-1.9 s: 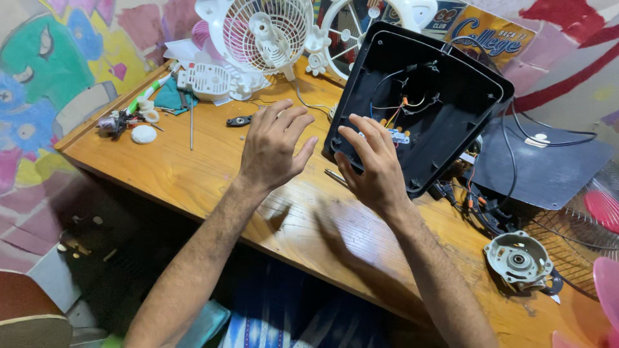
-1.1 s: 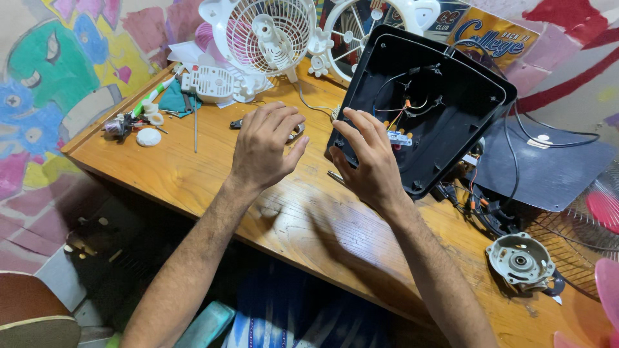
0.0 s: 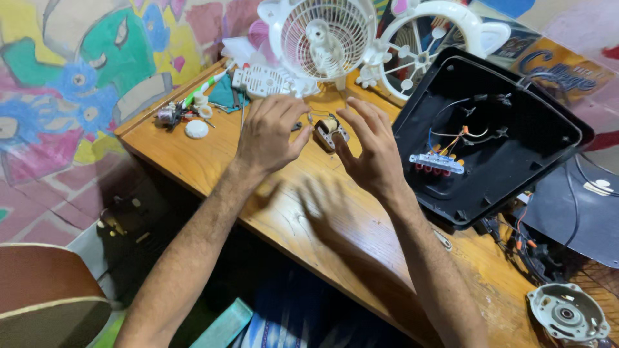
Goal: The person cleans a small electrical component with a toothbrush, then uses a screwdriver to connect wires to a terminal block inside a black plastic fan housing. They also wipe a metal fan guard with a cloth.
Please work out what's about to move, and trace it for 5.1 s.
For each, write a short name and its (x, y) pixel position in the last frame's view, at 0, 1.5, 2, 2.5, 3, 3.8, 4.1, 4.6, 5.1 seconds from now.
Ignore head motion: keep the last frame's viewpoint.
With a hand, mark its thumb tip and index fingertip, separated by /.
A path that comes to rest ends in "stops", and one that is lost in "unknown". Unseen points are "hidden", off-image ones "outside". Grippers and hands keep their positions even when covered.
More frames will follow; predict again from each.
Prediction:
white and green toothbrush: (201, 89) (212, 79) (205, 74) (231, 50) (259, 55) (375, 98) (492, 118) (554, 132) (569, 130)
switch assembly with red buttons: (436, 164) (436, 164) (436, 164) (436, 164) (436, 164) (436, 164) (436, 164) (447, 158) (451, 162)
left hand: (308, 129)/(307, 110) (205, 89)/(204, 85) (201, 80)/(196, 78) (233, 64)/(228, 59) (260, 74)/(260, 73) (348, 96)/(346, 97) (421, 151)/(418, 137) (439, 162)/(452, 147) (439, 170)/(449, 152)
right hand: (336, 138)/(341, 110) (249, 100)/(245, 80) (258, 101)/(256, 81) (259, 100)/(258, 76) (261, 95)/(263, 56) (369, 119)/(367, 97) (467, 143)/(472, 120) (513, 153)/(520, 131) (523, 154)/(532, 130)

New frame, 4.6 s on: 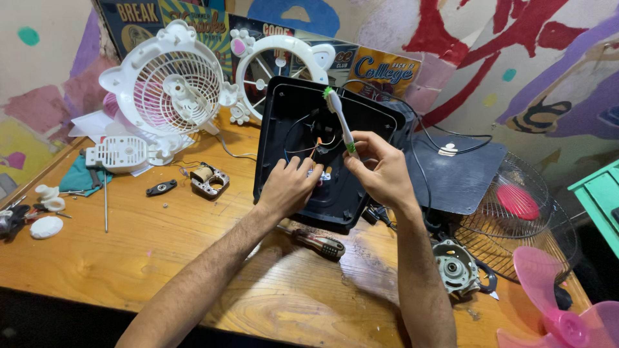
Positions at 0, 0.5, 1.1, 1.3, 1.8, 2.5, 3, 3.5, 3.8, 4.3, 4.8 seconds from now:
white and green toothbrush: (348, 139) (358, 134) (372, 136) (360, 143) (370, 141) (361, 144) (374, 135) (375, 135) (374, 136) (371, 137) (364, 138)
switch assembly with red buttons: (317, 174) (322, 176) (310, 135) (316, 140) (316, 140) (319, 141) (318, 141) (317, 142) (316, 141) (318, 143) (320, 146)
left hand: (312, 180)/(315, 164) (315, 187)/(315, 169) (301, 125)/(311, 122) (308, 130)/(317, 128) (309, 131)/(315, 130) (313, 131)/(319, 129) (314, 132)/(320, 128) (312, 135)/(318, 127) (310, 133)/(315, 128) (315, 136)/(321, 127) (317, 139)/(324, 131)
right hand: (347, 159)/(345, 140) (357, 156)/(356, 135) (372, 148)/(370, 128) (362, 157)/(359, 139) (373, 152)/(370, 135) (366, 153)/(359, 136) (377, 144)/(371, 128) (377, 142)/(372, 126) (377, 142)/(373, 128) (375, 143)/(371, 130) (370, 145)/(365, 131)

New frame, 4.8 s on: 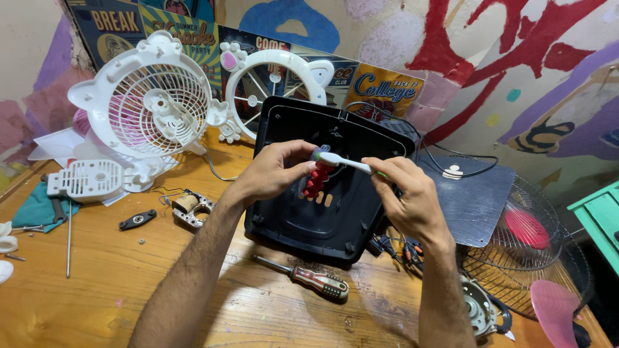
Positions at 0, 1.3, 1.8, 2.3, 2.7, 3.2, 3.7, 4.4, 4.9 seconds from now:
white and green toothbrush: (368, 169) (368, 167) (364, 173) (370, 172) (356, 171) (366, 169) (357, 175) (363, 177) (360, 182)
switch assembly with red buttons: (318, 174) (318, 171) (314, 175) (310, 172) (309, 167) (311, 163) (316, 167) (311, 167) (314, 162)
left hand: (315, 167)/(323, 158) (313, 160)/(315, 157) (314, 163)/(317, 157) (310, 158)/(322, 156) (303, 153)/(316, 156) (305, 149)/(315, 153) (309, 155)/(318, 156) (309, 154)/(319, 149) (310, 152)/(309, 140)
right hand: (374, 177)/(368, 161) (370, 176)/(369, 159) (370, 182)/(367, 166) (373, 177)/(368, 165) (358, 179)/(355, 164) (366, 175)/(363, 160) (359, 183)/(354, 169) (366, 186)/(361, 170) (366, 190)/(360, 174)

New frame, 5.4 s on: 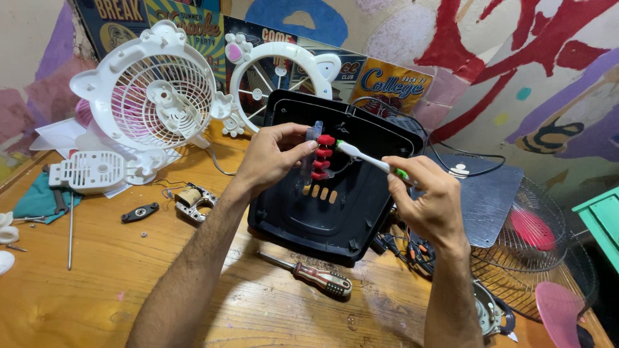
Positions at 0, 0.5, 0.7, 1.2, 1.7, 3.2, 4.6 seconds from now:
white and green toothbrush: (389, 169) (368, 173) (364, 175) (383, 168) (381, 168) (372, 172) (373, 178)
switch assembly with red buttons: (319, 158) (319, 155) (318, 154) (315, 150) (315, 149) (318, 153) (313, 146)
left hand: (313, 145)/(320, 136) (312, 145)/(319, 139) (311, 144)/(317, 138) (307, 137)/(318, 134) (306, 139)/(318, 135) (313, 141)/(320, 130) (305, 136)/(308, 132)
right hand: (391, 177)/(387, 162) (372, 183)/(367, 167) (369, 183)/(364, 167) (386, 175)/(382, 160) (383, 176)/(379, 160) (376, 181)/(370, 164) (382, 186)/(375, 171)

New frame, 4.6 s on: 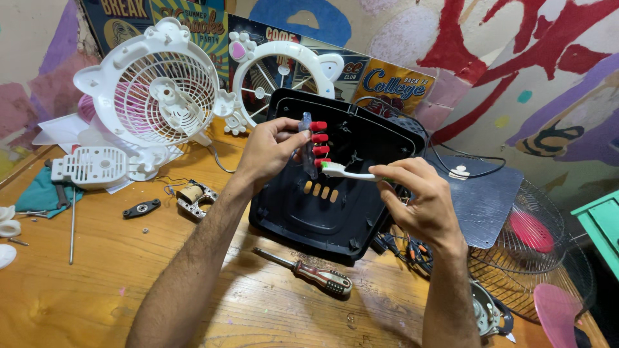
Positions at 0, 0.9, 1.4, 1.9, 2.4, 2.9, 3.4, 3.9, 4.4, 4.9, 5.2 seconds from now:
white and green toothbrush: (374, 178) (376, 174) (368, 179) (372, 181) (379, 176) (374, 169) (370, 174) (379, 175) (394, 168) (411, 164) (412, 167)
switch assembly with red buttons: (314, 146) (319, 148) (320, 146) (315, 147) (316, 150) (308, 140) (313, 141) (331, 161) (332, 165) (330, 166) (331, 178)
left hand: (306, 135)/(310, 132) (312, 137)/(312, 131) (315, 139)/(311, 130) (311, 134)/(310, 124) (309, 137)/(314, 127) (298, 128)/(311, 120) (302, 129)/(310, 125) (326, 155)/(326, 143) (335, 177)/(323, 139) (330, 176)/(321, 140) (332, 184)/(331, 153)
right hand: (382, 186)/(376, 171) (383, 184)/(374, 166) (374, 190)/(368, 175) (378, 189)/(372, 174) (382, 179)/(376, 167) (376, 176)/(372, 160) (374, 182)/(369, 168) (384, 183)/(378, 166) (396, 173)/(392, 159) (413, 169)/(412, 155) (413, 171)/(410, 159)

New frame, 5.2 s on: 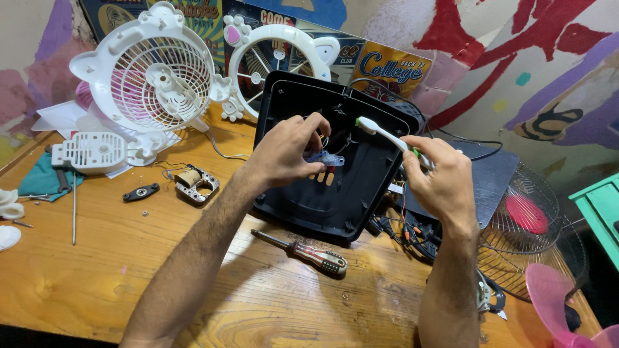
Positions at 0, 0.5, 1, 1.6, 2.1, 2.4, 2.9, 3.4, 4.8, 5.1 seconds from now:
white and green toothbrush: (405, 148) (427, 147) (433, 149) (376, 173) (257, 232) (234, 233) (220, 233) (214, 231) (220, 215) (220, 215)
switch assembly with red buttons: (326, 160) (326, 178) (326, 180) (313, 176) stops
round metal motor housing: (484, 293) (484, 293) (484, 293) (484, 293) (484, 293) (484, 293) (484, 293) (484, 293) (470, 276) (483, 279)
left hand: (327, 166)/(325, 136) (325, 185)/(335, 155) (320, 184)/(336, 163) (264, 207)/(264, 188) (178, 230)/(165, 222) (169, 236)/(156, 232) (159, 234)/(148, 235) (160, 237)/(147, 239) (389, 269)/(389, 248) (444, 305)/(459, 240)
right hand: (407, 152)/(403, 139) (427, 152)/(428, 136) (433, 156)/(434, 137) (377, 182)/(374, 163) (256, 241)/(251, 228) (238, 244)/(229, 230) (222, 238)/(215, 230) (217, 238)/(209, 226) (466, 257)/(477, 237) (478, 258)/(479, 252)

